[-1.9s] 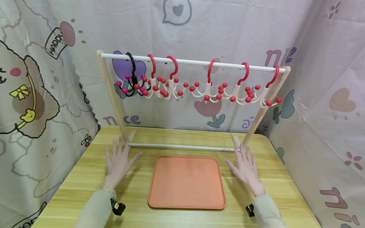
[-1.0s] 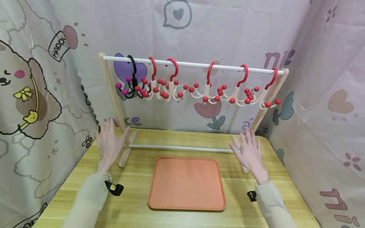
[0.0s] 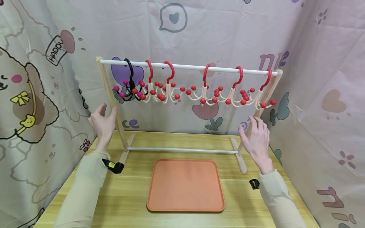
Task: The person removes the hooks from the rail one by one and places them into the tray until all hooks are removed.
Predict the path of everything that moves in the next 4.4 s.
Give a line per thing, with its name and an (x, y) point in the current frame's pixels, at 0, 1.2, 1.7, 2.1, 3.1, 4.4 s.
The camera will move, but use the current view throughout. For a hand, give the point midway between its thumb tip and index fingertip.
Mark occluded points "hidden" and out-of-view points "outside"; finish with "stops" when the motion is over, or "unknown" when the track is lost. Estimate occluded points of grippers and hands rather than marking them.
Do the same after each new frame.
right hand: (243, 122) (259, 98) (264, 87) (266, 82) (264, 80) (271, 74)

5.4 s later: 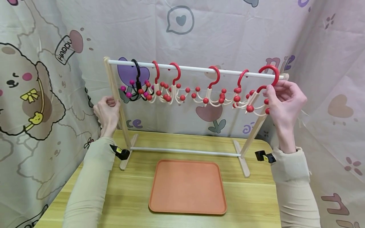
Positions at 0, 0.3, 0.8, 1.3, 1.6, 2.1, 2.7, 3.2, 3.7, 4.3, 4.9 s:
red and cream multi-prong hook: (256, 96) (244, 103) (220, 122) (188, 148) (179, 159) (171, 166) (169, 167) stops
right hand: (269, 83) (259, 89) (228, 111) (192, 140) (182, 152) (172, 160) (170, 162) stops

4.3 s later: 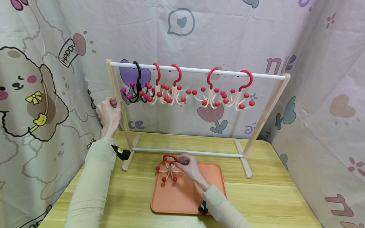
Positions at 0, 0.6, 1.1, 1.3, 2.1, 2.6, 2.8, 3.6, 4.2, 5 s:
right hand: (171, 164) (172, 164) (175, 160) (178, 157) (198, 140) (212, 127) (219, 123) (236, 103) (247, 90) (246, 83)

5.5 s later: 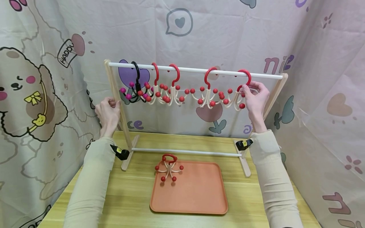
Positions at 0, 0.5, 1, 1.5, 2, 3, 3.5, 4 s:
red and cream multi-prong hook: (238, 95) (239, 95) (240, 93) (243, 91) (247, 99) (215, 143) (204, 158) (198, 165)
right hand: (243, 83) (244, 82) (246, 79) (253, 78) (257, 87) (220, 138) (207, 155) (201, 162)

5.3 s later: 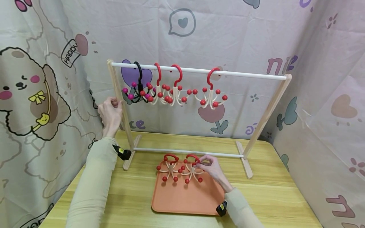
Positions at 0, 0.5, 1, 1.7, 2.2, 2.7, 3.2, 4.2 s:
right hand: (194, 165) (194, 166) (194, 166) (194, 166) (195, 162) (205, 143) (216, 110) (206, 81)

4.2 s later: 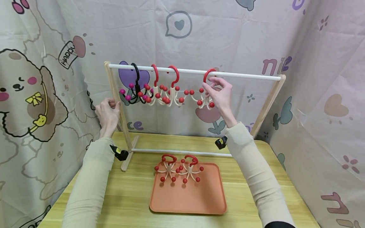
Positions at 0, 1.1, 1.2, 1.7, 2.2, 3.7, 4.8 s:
red and cream multi-prong hook: (207, 94) (208, 95) (208, 95) (208, 95) (208, 95) (214, 112) (213, 166)
right hand: (203, 81) (204, 82) (205, 82) (210, 82) (211, 82) (221, 106) (219, 162)

